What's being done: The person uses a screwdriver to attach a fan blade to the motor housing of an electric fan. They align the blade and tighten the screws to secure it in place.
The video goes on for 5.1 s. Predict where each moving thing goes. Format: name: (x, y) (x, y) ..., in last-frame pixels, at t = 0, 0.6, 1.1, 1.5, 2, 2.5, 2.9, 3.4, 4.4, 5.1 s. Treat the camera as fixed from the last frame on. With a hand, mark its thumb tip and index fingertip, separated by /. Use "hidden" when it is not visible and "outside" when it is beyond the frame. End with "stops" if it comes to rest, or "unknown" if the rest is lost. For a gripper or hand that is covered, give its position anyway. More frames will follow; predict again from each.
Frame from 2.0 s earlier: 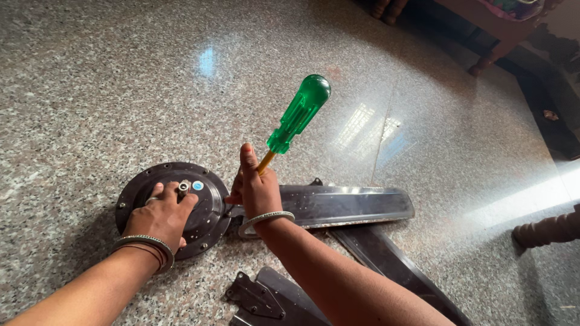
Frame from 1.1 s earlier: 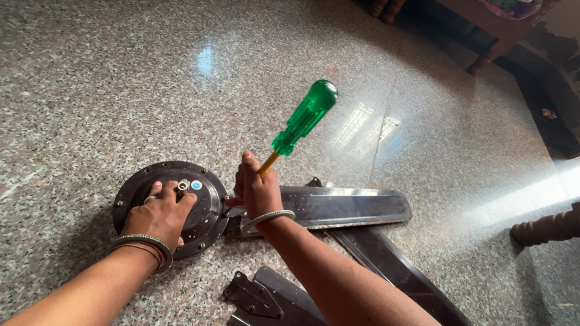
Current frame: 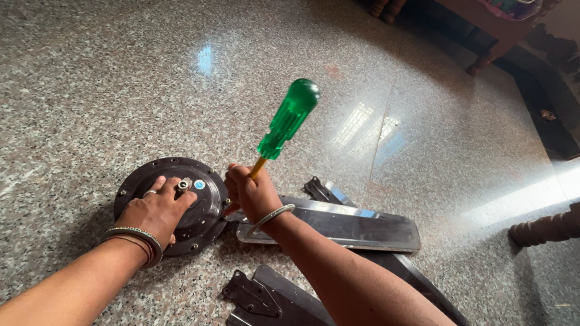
green-handled screwdriver: (269, 148) (265, 145) (287, 138) (277, 140) (278, 140) (276, 141) (276, 143) (271, 151) (267, 148) (255, 158)
dark brown fan blade: (324, 225) (324, 224) (324, 224) (324, 224) (324, 224) (324, 224) (324, 224) (324, 224) (324, 229) (321, 254)
left hand: (168, 236)/(190, 196) (169, 238)/(190, 195) (169, 237)/(190, 196) (171, 236)/(190, 194) (169, 237)/(190, 195) (171, 237)/(191, 195) (171, 237)/(191, 195) (171, 238)/(190, 196) (168, 236)/(189, 196) (155, 237)/(188, 196)
right hand: (232, 165)/(240, 188) (229, 161)/(234, 189) (247, 145)/(251, 176) (244, 149)/(246, 183) (246, 147)/(248, 185) (244, 148)/(241, 184) (245, 149)/(241, 186) (237, 156)/(235, 187) (237, 141)/(242, 164) (220, 159)/(231, 184)

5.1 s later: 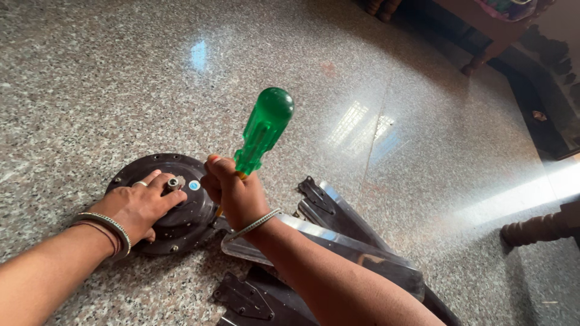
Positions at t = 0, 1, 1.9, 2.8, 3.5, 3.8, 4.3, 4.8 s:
green-handled screwdriver: (249, 156) (275, 136) (241, 139) (236, 144) (236, 134) (249, 139) (248, 151) (238, 144)
dark brown fan blade: (315, 253) (321, 253) (321, 253) (321, 253) (321, 253) (321, 253) (315, 261) (315, 266)
left hand: (148, 236)/(182, 195) (161, 239)/(191, 189) (260, 157)/(265, 139) (267, 150)/(246, 165) (266, 152)/(251, 165) (284, 157)/(248, 165) (279, 153)/(249, 178) (270, 147)/(241, 171)
right hand: (214, 157)/(225, 183) (254, 146)/(245, 149) (200, 158)/(208, 175) (196, 161)/(213, 148) (205, 166)/(207, 188) (210, 168)/(214, 187) (246, 275)/(246, 214) (251, 277)/(258, 215)

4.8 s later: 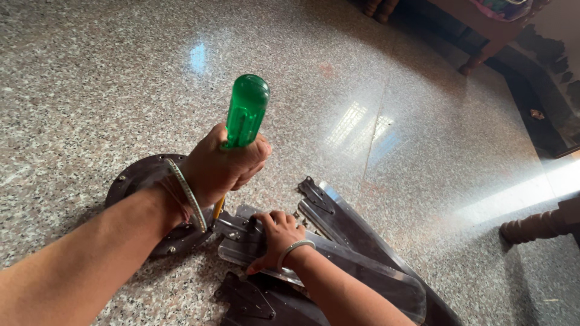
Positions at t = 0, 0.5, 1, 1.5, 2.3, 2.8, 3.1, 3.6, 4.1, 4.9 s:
green-handled screwdriver: (237, 143) (258, 151) (223, 139) (204, 151) (220, 136) (202, 125) (206, 123) (219, 139) (235, 152) (225, 141)
left hand: (270, 146)/(241, 171) (285, 148)/(277, 155) (249, 127)/(242, 158) (240, 134)/(230, 165) (232, 171)/(237, 166) (217, 166)/(215, 159) (216, 162)/(222, 147) (226, 177)/(231, 169) (237, 191)/(233, 175) (227, 193)/(222, 182)

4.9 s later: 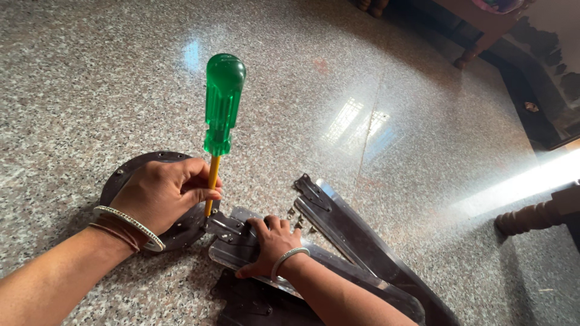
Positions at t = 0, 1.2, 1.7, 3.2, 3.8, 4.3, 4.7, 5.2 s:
green-handled screwdriver: (217, 141) (200, 130) (216, 138) (200, 129) (211, 133) (184, 114) (203, 124) (191, 120)
left hand: (220, 193)/(215, 182) (214, 196)/(218, 184) (218, 201)/(209, 194) (210, 199)/(210, 194) (219, 201)/(206, 190) (207, 193)/(209, 174) (214, 195)/(210, 188) (210, 193)/(210, 177)
right hand: (240, 281)/(252, 219) (238, 282)/(240, 219) stops

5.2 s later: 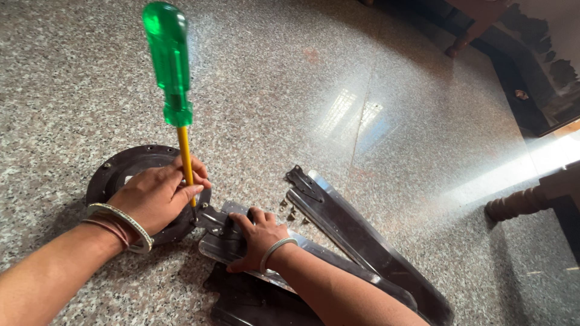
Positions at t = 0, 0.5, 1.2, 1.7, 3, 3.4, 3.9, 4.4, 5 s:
green-handled screwdriver: (179, 113) (186, 119) (179, 120) (169, 106) (184, 131) (189, 124) (184, 121) (179, 124) (166, 115)
left hand: (200, 187)/(200, 171) (199, 188)/(203, 183) (205, 198)/(188, 186) (191, 185)/(200, 171) (208, 198)/(192, 181) (202, 191)/(206, 173) (203, 188)/(206, 184) (207, 197)/(189, 179) (198, 189)/(201, 183)

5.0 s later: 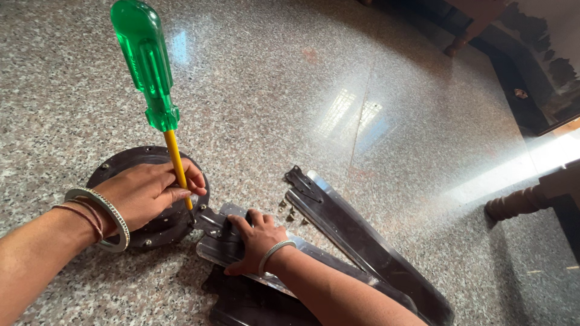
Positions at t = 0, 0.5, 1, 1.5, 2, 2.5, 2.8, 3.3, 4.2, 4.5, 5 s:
green-handled screwdriver: (163, 117) (176, 128) (166, 113) (170, 121) (162, 122) (164, 119) (172, 91) (229, 131) (223, 159) stops
small metal screw: (193, 222) (192, 222) (192, 222) (193, 222) (193, 221) (194, 221) (194, 220) (194, 220) (194, 220) (196, 216) (234, 204)
left hand: (196, 191)/(199, 185) (201, 200)/(193, 186) (199, 190)/(199, 174) (196, 195)/(195, 188) (197, 194)/(191, 182) (200, 192)/(191, 180) (193, 178)/(181, 170) (182, 187)/(171, 177) (172, 200)/(164, 191) stops
right hand: (228, 279)/(231, 216) (228, 279)/(231, 217) (228, 280)/(231, 216) (227, 279)/(228, 214) (228, 275)/(201, 223) (224, 275)/(195, 221) (226, 277)/(195, 222) (200, 248)/(194, 214) (196, 216)/(198, 218) (198, 216)/(201, 216) (235, 205)/(236, 204)

